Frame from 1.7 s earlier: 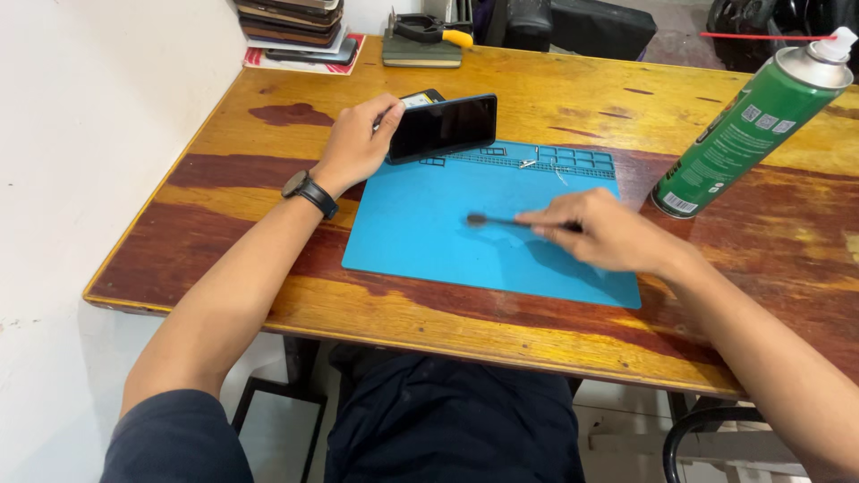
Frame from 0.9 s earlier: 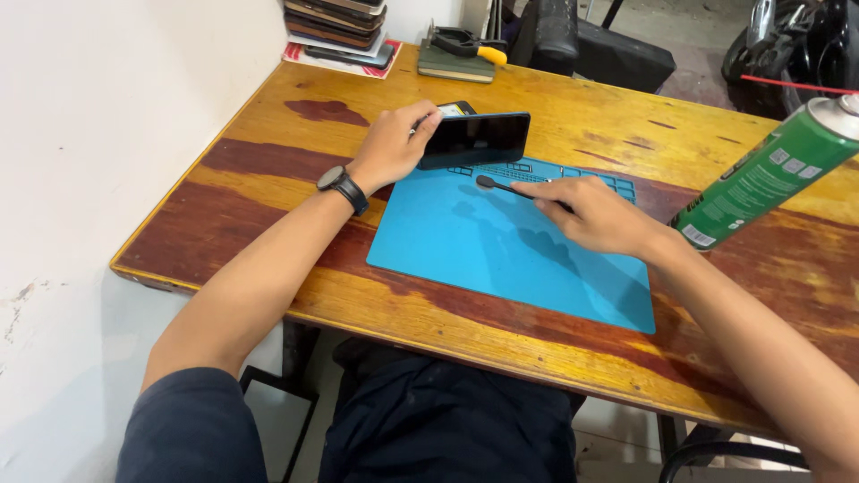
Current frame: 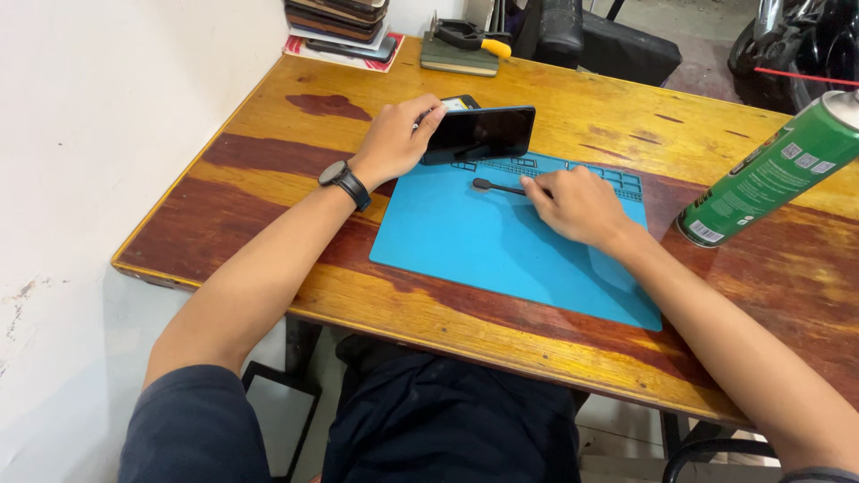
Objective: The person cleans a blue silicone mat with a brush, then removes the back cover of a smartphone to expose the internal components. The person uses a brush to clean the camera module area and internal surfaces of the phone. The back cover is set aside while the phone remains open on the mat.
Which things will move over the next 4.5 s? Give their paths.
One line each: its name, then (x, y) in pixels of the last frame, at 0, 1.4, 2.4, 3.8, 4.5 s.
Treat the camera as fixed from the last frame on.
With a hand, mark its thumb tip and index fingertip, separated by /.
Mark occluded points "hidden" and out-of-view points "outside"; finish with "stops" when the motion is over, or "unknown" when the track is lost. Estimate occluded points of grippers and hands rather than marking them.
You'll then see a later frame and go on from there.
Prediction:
black cleaning brush: (521, 192) (522, 229) (476, 209) (487, 226) (485, 224)
right hand: (525, 182)/(540, 204) (534, 216)/(553, 226) (488, 195)/(503, 207) (497, 210)/(514, 218) (495, 210)/(522, 224)

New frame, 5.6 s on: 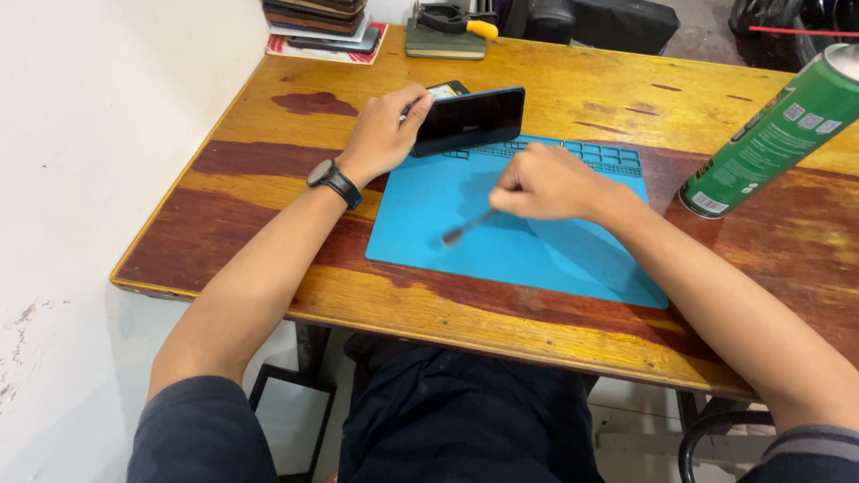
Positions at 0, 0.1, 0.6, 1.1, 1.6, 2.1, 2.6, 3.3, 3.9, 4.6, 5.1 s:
black cleaning brush: (485, 217) (479, 205) (445, 193) (446, 229) (445, 227) (586, 205) (586, 245) (644, 249) (622, 268) (583, 254) (552, 262)
right hand: (499, 199)/(512, 204) (491, 189)/(507, 198) (456, 199)/(450, 185) (471, 233)/(429, 230) (470, 235)/(430, 230) (608, 211)/(571, 195) (607, 257)/(579, 248) (667, 249)/(641, 246) (642, 274)/(623, 273) (603, 266)/(568, 253) (572, 271)/(532, 258)

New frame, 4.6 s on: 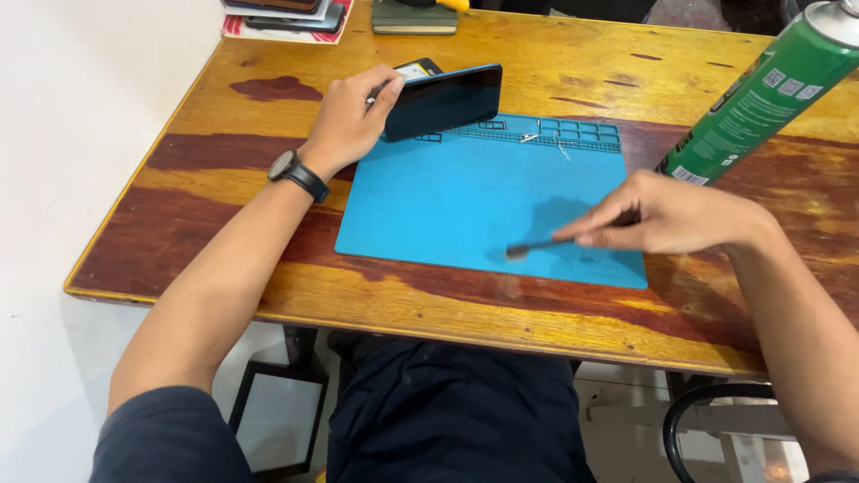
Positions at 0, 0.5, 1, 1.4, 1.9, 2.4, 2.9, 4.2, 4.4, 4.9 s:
black cleaning brush: (562, 240) (531, 251) (499, 228) (493, 200) (510, 196) (532, 246) (483, 250) (560, 141) (584, 122) (626, 98)
right hand: (583, 253)/(548, 240) (551, 259)/(510, 247) (520, 245)/(482, 223) (510, 218)/(472, 187) (528, 206)/(495, 190) (536, 250)/(519, 244) (484, 253)/(503, 250) (567, 155)/(573, 147) (580, 143)/(586, 152) (630, 111)/(631, 94)

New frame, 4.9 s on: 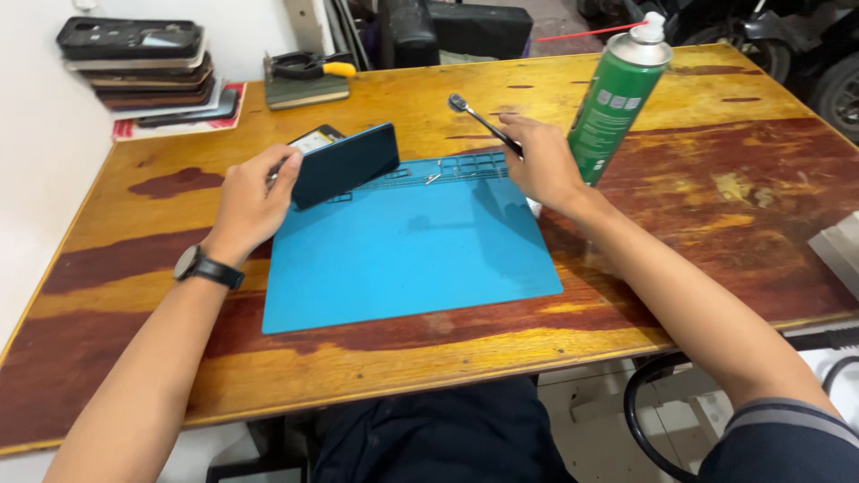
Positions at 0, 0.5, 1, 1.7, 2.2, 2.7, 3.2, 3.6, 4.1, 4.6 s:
black cleaning brush: (497, 133) (490, 157) (524, 164) (547, 204) (545, 208) (545, 211) (545, 211) (545, 211) (561, 194) (577, 198)
right hand: (503, 143)/(499, 130) (502, 168)/(498, 159) (550, 200)/(514, 169) (566, 192)/(563, 186) (543, 193)/(554, 194) (552, 177)/(550, 182) (525, 190)/(545, 184) (531, 193)/(546, 185) (544, 187)/(540, 163) (554, 204)/(539, 184)

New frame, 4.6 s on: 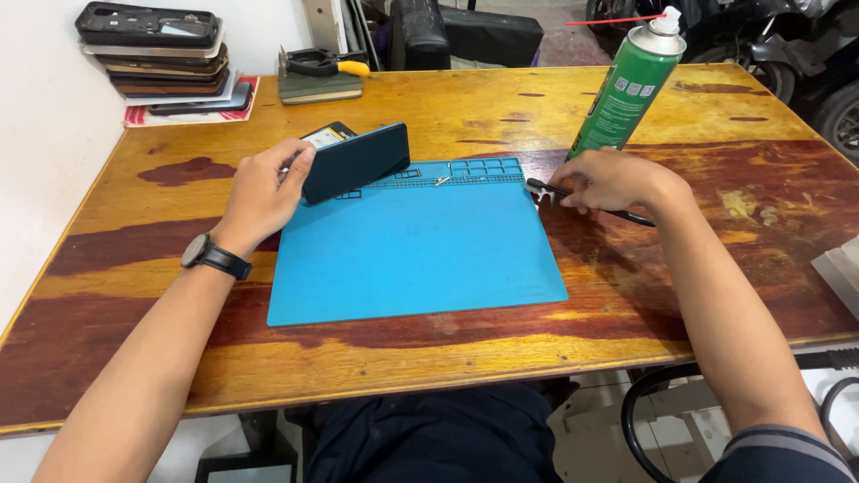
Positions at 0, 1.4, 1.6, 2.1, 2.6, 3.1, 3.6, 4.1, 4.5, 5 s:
black cleaning brush: (588, 200) (560, 177) (544, 178) (553, 179) (554, 168) (512, 217) (477, 239) (460, 250) (462, 226) (489, 208)
right hand: (565, 204)/(550, 184) (574, 186)/(545, 174) (551, 191)/(523, 180) (567, 188)/(539, 182) (553, 173)/(525, 160) (501, 225)/(456, 208) (488, 246)/(444, 223) (478, 254)/(428, 226) (478, 231)/(432, 201) (490, 218)/(461, 211)

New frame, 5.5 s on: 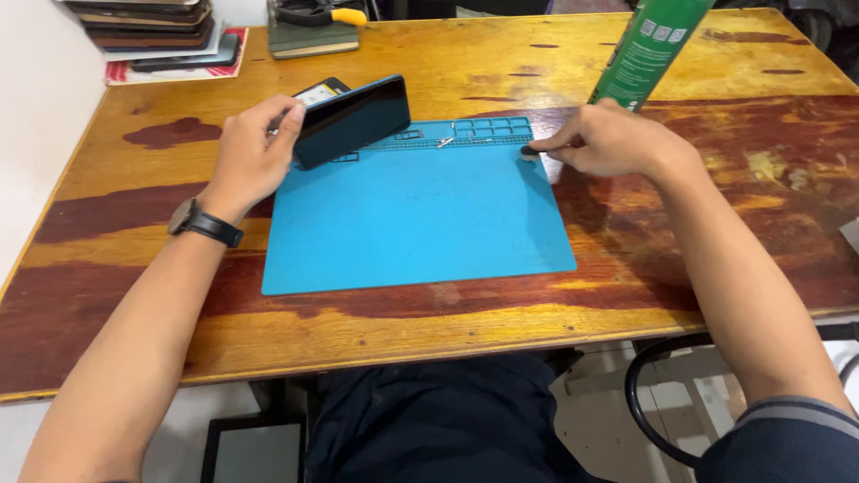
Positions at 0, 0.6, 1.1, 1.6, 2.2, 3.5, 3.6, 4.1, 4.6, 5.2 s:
black cleaning brush: (566, 145) (558, 134) (583, 203) (575, 190) (566, 195) (583, 247) (598, 242) (574, 225) (535, 275) (529, 238)
left hand: (302, 106)/(301, 109) (301, 110)/(300, 113) (304, 111)/(303, 114) (303, 112)/(302, 115) (302, 113)/(301, 118) (299, 113)/(300, 118) (300, 112)/(300, 117) (299, 112)/(300, 115) (305, 118)/(305, 118) (313, 126)/(310, 123)
right hand: (568, 154)/(533, 149) (557, 144)/(532, 124) (547, 189)/(536, 160) (535, 176)/(528, 153) (519, 165)/(523, 154) (516, 210)/(522, 198) (532, 204)/(541, 193) (518, 178)/(526, 166) (470, 246)/(465, 236) (466, 213)/(458, 196)

